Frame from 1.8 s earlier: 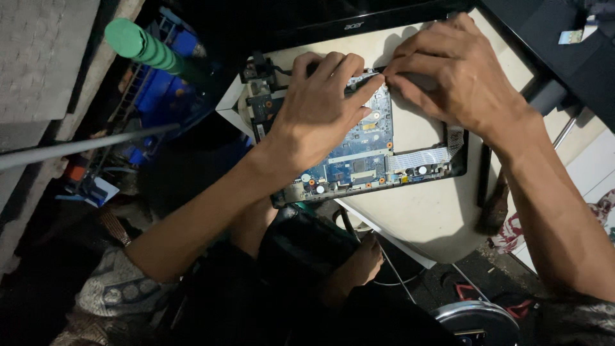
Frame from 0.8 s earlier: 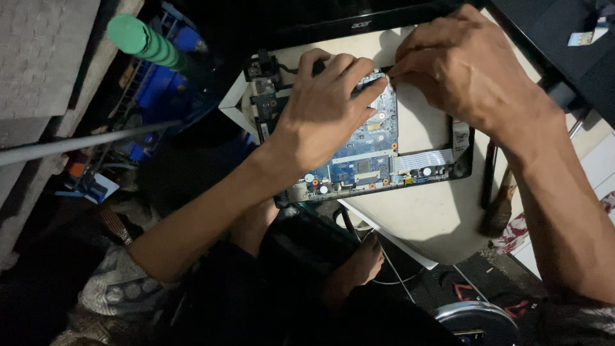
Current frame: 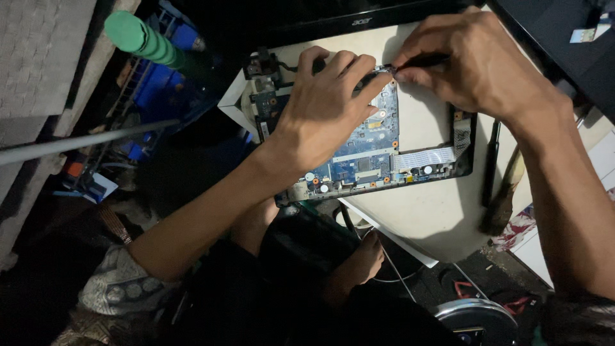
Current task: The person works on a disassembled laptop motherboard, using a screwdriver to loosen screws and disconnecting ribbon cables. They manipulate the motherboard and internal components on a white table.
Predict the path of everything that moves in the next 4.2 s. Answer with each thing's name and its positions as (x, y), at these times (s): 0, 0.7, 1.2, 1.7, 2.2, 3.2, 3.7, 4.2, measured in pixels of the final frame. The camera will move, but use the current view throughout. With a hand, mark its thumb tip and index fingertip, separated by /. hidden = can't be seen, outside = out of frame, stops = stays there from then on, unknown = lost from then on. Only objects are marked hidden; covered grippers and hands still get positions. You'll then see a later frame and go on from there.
right hand: (398, 78)/(398, 65) (398, 84)/(394, 70) (397, 80)/(397, 69) (400, 80)/(401, 72) (395, 87)/(397, 71) (403, 77)/(401, 68) (401, 74)/(404, 63) (410, 72)/(410, 73)

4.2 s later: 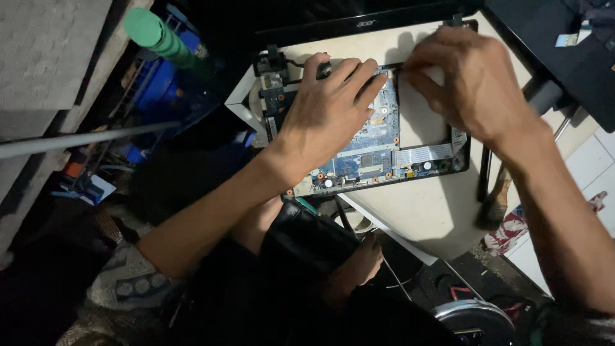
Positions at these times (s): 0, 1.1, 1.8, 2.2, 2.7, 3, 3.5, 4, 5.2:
right hand: (409, 72)/(408, 73) (395, 105)/(397, 80) (393, 111)/(392, 77) (410, 86)/(404, 63) (401, 74)/(401, 70) (401, 68)/(403, 61) (405, 67)/(408, 63) (411, 65)/(404, 62) (407, 67)/(402, 63)

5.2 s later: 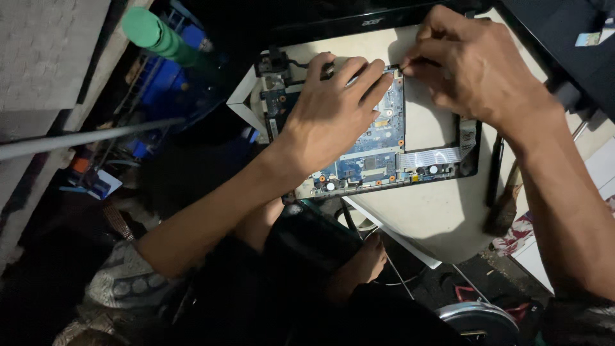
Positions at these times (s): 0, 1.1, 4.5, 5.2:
black display cable with flat connector: (303, 65) hidden (316, 63) (303, 81)
left hand: (372, 107)/(386, 75) (383, 93)/(404, 62) (308, 64)/(318, 50) (295, 76)/(305, 70)
right hand: (416, 67)/(411, 63) (404, 93)/(415, 73) outside/(407, 333) (319, 86)/(314, 73)

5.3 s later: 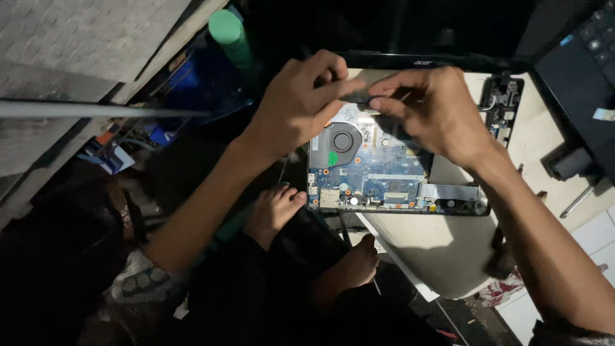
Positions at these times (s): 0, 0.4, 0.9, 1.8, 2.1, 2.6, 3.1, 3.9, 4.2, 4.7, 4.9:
black display cable with flat connector: (356, 97) (356, 103) (353, 105) (353, 106) (355, 107) (356, 104) (358, 105) (355, 104) (362, 98) (368, 86) (368, 86)
left hand: (337, 90)/(363, 81) (340, 107)/(349, 99) (347, 111)/(350, 97) (350, 108)/(350, 99) (351, 111)/(353, 101) (289, 112)/(292, 112) (310, 142)/(309, 131) (315, 110)/(312, 93) (316, 112)/(312, 92) (311, 157)/(310, 131) (312, 170)/(308, 135)
right hand: (369, 108)/(369, 97) (370, 108)/(369, 101) (365, 107)/(366, 104) (377, 107)/(367, 105) (373, 110)/(369, 107) (370, 116)/(363, 91) (367, 129)/(368, 112) (362, 120)/(365, 99) (378, 90)/(378, 91) (373, 151)/(375, 133) (353, 137)/(346, 111)

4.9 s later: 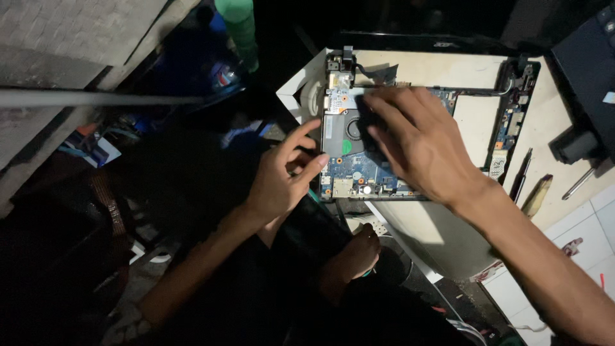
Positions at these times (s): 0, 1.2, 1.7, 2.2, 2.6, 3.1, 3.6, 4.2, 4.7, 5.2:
blue laptop motherboard with fan: (384, 143) (387, 143) (388, 141) (387, 144) (385, 145) (385, 142) (384, 143) (399, 144) stops
left hand: (325, 160)/(320, 123) (329, 158)/(326, 152) (330, 153)/(327, 148) (328, 155)/(328, 151) (327, 160)/(325, 156) (357, 171)/(334, 157) (341, 159)/(337, 142) (337, 165)/(338, 155) (344, 164)/(335, 162) (335, 148)/(324, 83)
right hand: (371, 124)/(365, 96) (351, 87)/(364, 90) (352, 85)/(364, 87) (362, 102)/(382, 96) (390, 87)/(404, 79) (445, 165)/(451, 152) (436, 140)/(454, 139) (432, 132)/(462, 139) (432, 130)/(463, 138) (431, 130)/(462, 133)

